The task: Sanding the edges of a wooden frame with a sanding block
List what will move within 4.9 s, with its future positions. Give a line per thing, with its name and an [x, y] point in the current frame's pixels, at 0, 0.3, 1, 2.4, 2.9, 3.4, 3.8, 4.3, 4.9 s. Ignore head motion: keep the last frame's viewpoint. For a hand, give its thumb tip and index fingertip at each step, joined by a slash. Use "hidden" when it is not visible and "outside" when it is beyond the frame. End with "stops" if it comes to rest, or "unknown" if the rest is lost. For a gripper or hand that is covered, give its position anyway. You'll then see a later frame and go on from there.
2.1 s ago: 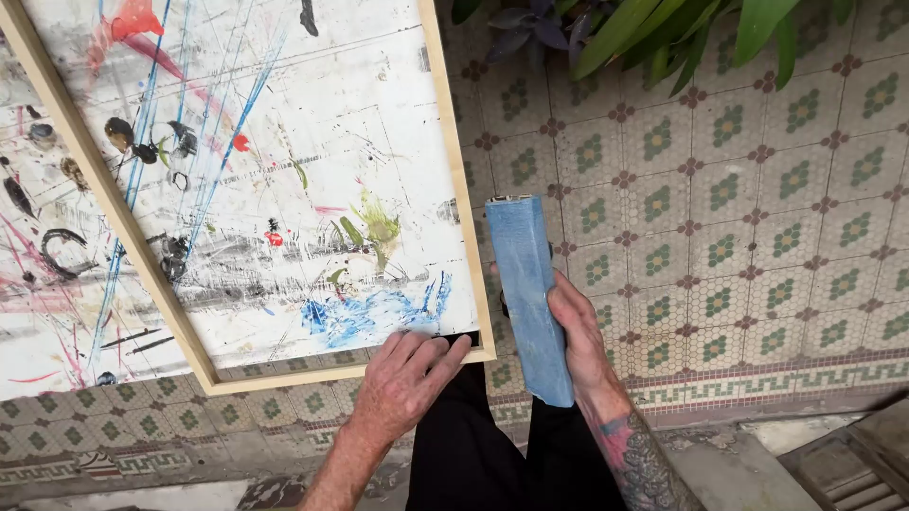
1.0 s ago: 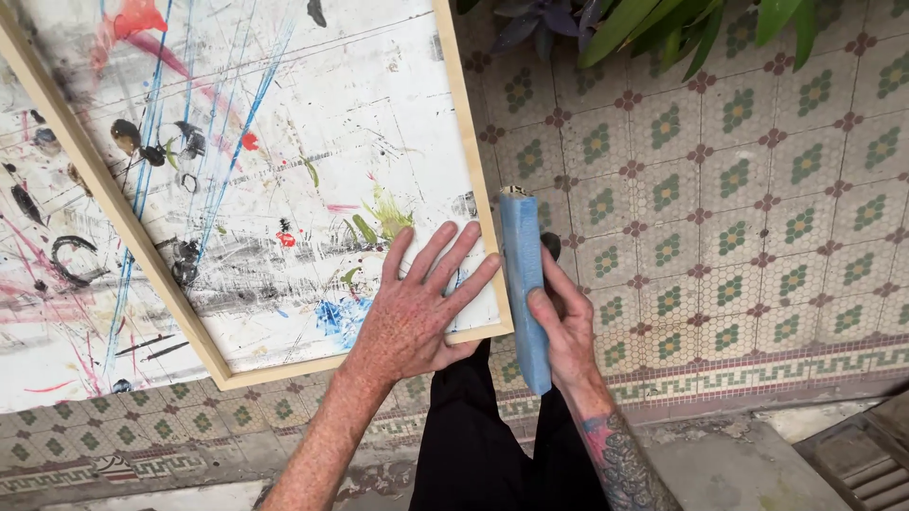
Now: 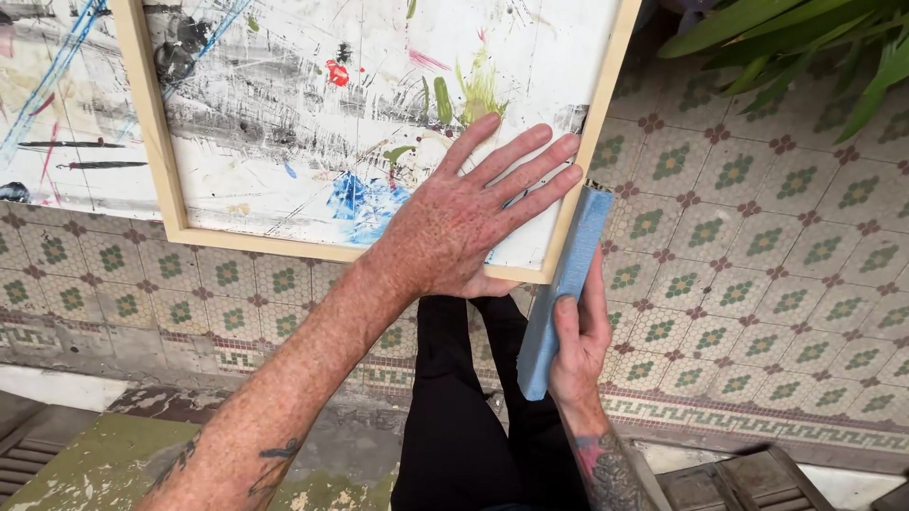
blue sanding block: [564, 288] [605, 183] [628, 107] [569, 266] [572, 264] [601, 182] [601, 187] [555, 302] [618, 125]
light wooden frame: [372, 71] [371, 75] [388, 28] [390, 28] [382, 50] [375, 69] [376, 72] [376, 64] [383, 31]
right hand: [566, 299]/[596, 249] [598, 205]/[647, 146] [625, 123]/[670, 56] [570, 277]/[595, 224] [571, 274]/[609, 225] [593, 217]/[633, 163] [596, 203]/[642, 147] [559, 312]/[591, 266] [618, 135]/[658, 75]

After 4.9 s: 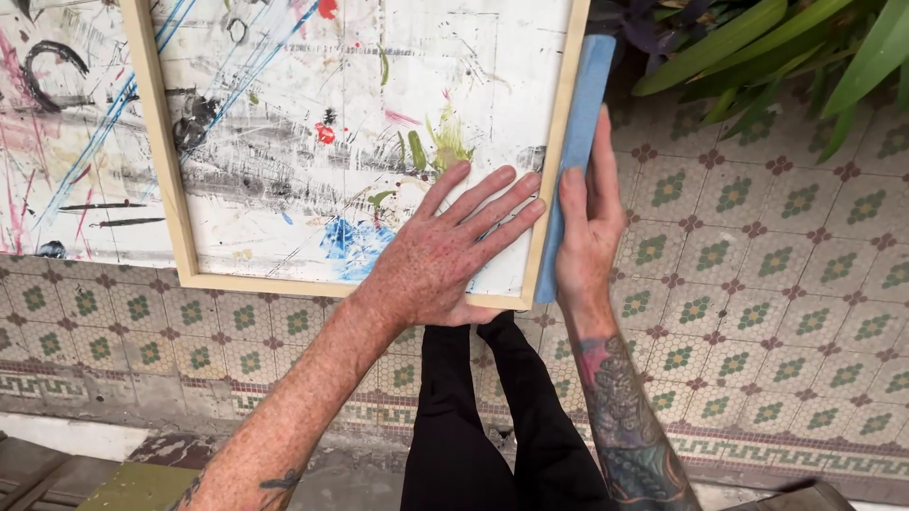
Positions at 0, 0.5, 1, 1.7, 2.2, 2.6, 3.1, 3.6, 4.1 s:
blue sanding block: [574, 163] [567, 160] [559, 190] outside [595, 38] outside outside outside outside
light wooden frame: [362, 99] [341, 39] [319, 49] [320, 56] [342, 77] [366, 93] [371, 80] [359, 85] [349, 81]
left hand: [492, 321]/[542, 207] [493, 324]/[529, 210] [503, 306]/[506, 243] [500, 287]/[513, 243] [521, 262]/[542, 220] [521, 252]/[546, 214] [510, 246]/[545, 217] [513, 248]/[543, 213] [503, 247]/[537, 218]
right hand: [572, 172]/[605, 118] [568, 167]/[590, 115] [556, 210]/[572, 164] outside [601, 31]/[622, 6] outside outside outside outside

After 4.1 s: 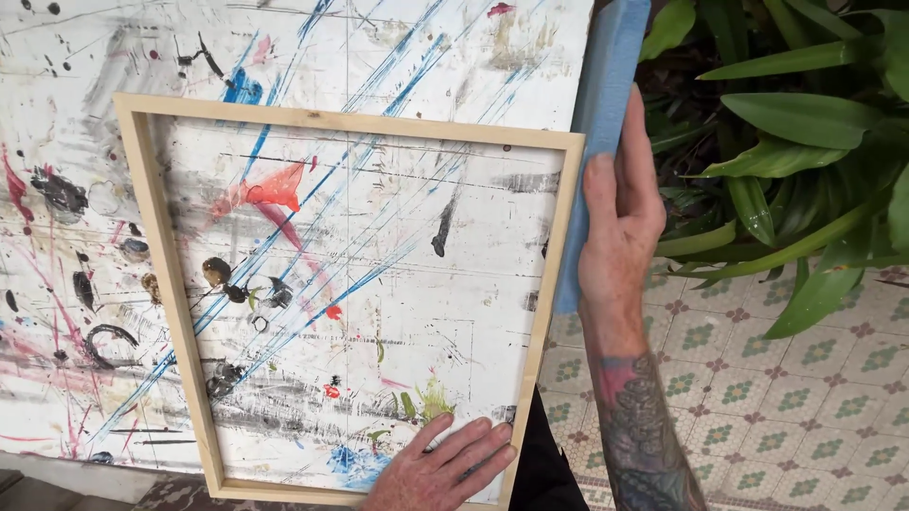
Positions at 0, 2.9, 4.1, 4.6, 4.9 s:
blue sanding block: [598, 145] [550, 202] [573, 157] [566, 252] [598, 140]
light wooden frame: [352, 309] hidden [299, 318] [294, 308] [298, 303]
right hand: [600, 163]/[635, 102] [541, 239]/[574, 182] [561, 194]/[588, 130] [555, 278]/[585, 207] [590, 155]/[622, 80]

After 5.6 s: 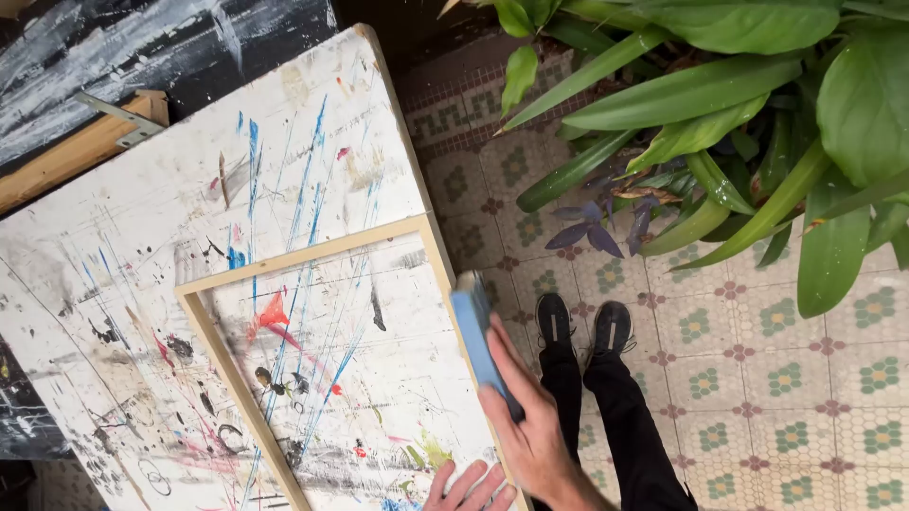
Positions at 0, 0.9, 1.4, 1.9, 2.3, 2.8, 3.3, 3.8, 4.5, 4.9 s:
blue sanding block: [490, 372] [475, 321] [447, 259] [445, 229] [446, 237] [440, 219] [466, 313] [453, 236] [536, 436] [523, 466]
light wooden frame: [347, 383] [356, 380] [348, 385] [347, 394] [346, 390] [349, 386] [365, 388] [399, 361] [383, 366] [347, 383]
left hand: [509, 496]/[507, 478] outside/[519, 482] outside/[515, 482] outside/[511, 482] outside/[511, 483] outside/[512, 482] outside/[524, 487] outside/[531, 487] outside/[527, 484] outside/[522, 478]
right hand: [480, 372]/[489, 316] [471, 329]/[477, 269] [449, 273]/[455, 214] [448, 256]/[453, 196] [450, 262]/[453, 203] [442, 258]/[452, 196] [460, 317]/[474, 247] [453, 260]/[475, 194] [529, 434]/[552, 377] [527, 470]/[535, 418]

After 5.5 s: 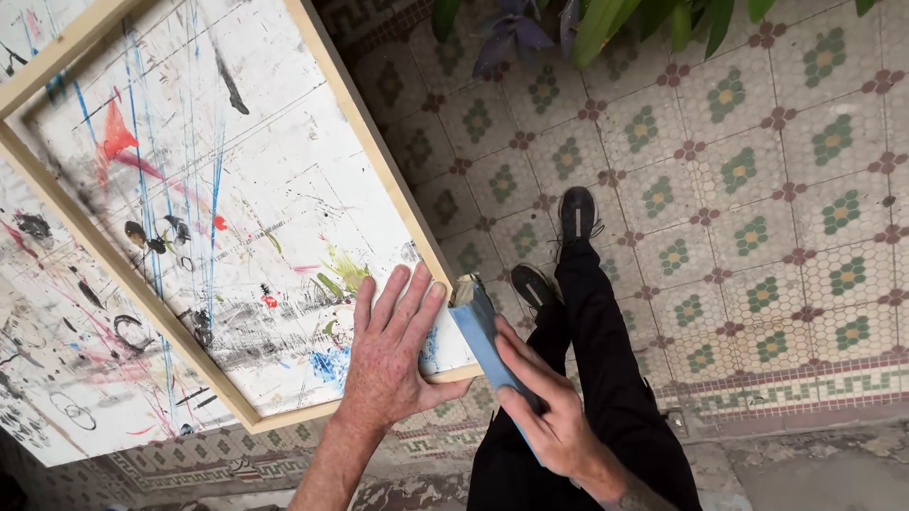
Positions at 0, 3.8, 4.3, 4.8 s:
light wooden frame: [239, 220] [222, 157] [222, 173] [217, 163]
left hand: [475, 386]/[438, 293] [310, 12]/outside [319, 45]/outside [321, 25]/outside

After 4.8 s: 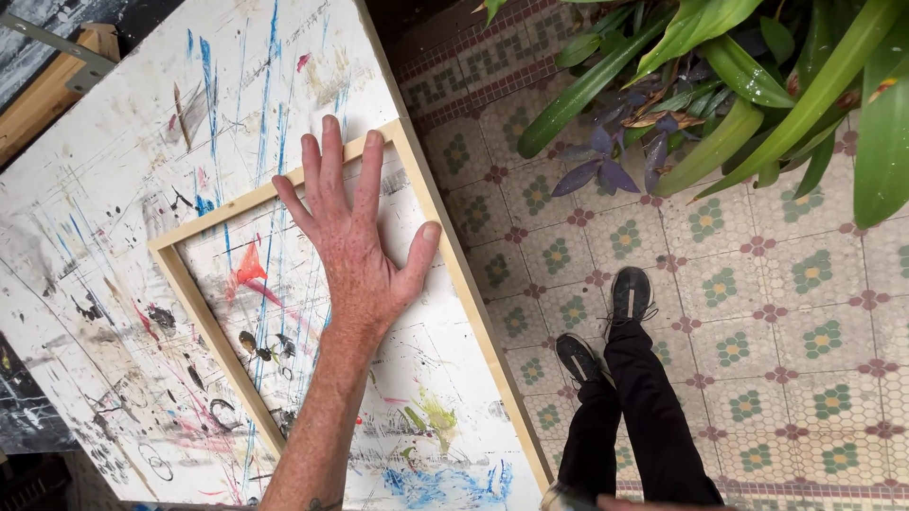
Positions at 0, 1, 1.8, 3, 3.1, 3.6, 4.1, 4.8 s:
blue sanding block: hidden [479, 330] [451, 264] [395, 140] [458, 282] [486, 351] [491, 363] [416, 182]
light wooden frame: [341, 345] [326, 316] [321, 319] [314, 312] [320, 319] [319, 316] [319, 315] [305, 324]
left hand: [437, 223]/[378, 142] [424, 237]/[375, 157] [422, 234]/[373, 155] [421, 231]/[373, 153] [423, 235]/[374, 155] [423, 235]/[375, 159] [423, 232]/[374, 154] [423, 224]/[375, 147]

